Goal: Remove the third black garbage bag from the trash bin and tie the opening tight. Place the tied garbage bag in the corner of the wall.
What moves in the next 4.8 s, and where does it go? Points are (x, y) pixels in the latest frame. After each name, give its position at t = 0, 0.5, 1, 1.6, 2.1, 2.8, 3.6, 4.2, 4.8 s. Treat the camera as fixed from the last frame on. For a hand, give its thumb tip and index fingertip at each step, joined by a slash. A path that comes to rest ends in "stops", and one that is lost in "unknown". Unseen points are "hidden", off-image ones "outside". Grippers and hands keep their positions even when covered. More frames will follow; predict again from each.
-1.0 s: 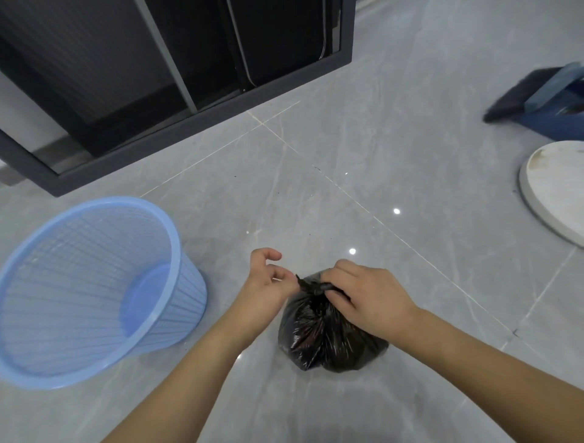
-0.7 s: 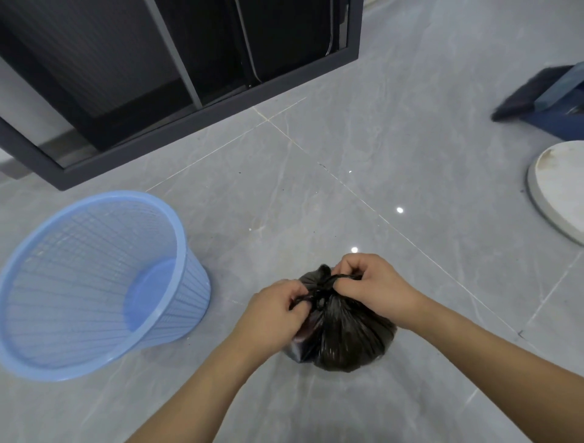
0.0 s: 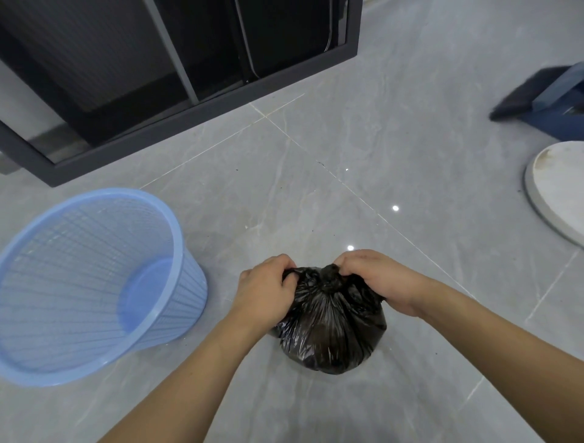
tied black garbage bag: (330, 322) (341, 326) (335, 319) (330, 319) (328, 319) (381, 91) hidden hidden hidden
left hand: (294, 270)/(298, 271) (337, 307)/(323, 292) (295, 275)/(287, 299) (286, 273)/(282, 281) (290, 271)/(288, 281) outside unknown
right hand: (339, 271)/(334, 280) (342, 273)/(331, 267) (340, 251)/(338, 258) (339, 267)/(340, 271) (326, 276)/(332, 269) (397, 15)/(376, 47) unknown

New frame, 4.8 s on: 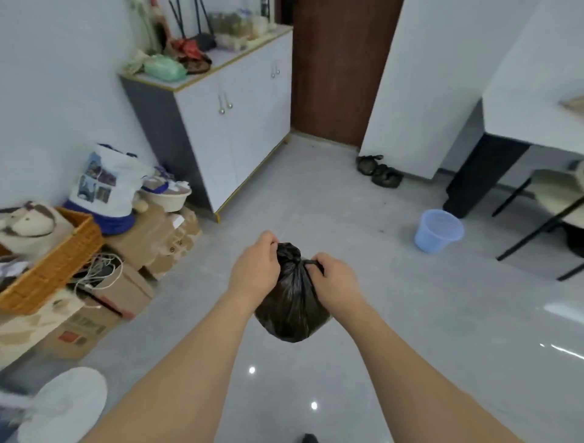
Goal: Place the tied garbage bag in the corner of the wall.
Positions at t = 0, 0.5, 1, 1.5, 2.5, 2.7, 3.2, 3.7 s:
tied black garbage bag: (291, 297) (361, 256) (399, 207) (430, 133) (427, 68) (419, 84) (412, 163) (410, 179)
left hand: (273, 242)/(276, 246) (358, 198)/(358, 206) (397, 158)/(397, 167) (427, 97)/(428, 103) (426, 50)/(427, 54) (416, 71)/(417, 74) (413, 154)/(414, 156) (413, 170)/(414, 172)
right hand: (310, 264)/(309, 271) (391, 229)/(387, 236) (425, 181)/(424, 191) (450, 112)/(447, 121) (441, 56)/(438, 59) (431, 74)/(428, 77) (421, 159)/(420, 161) (418, 177)/(417, 178)

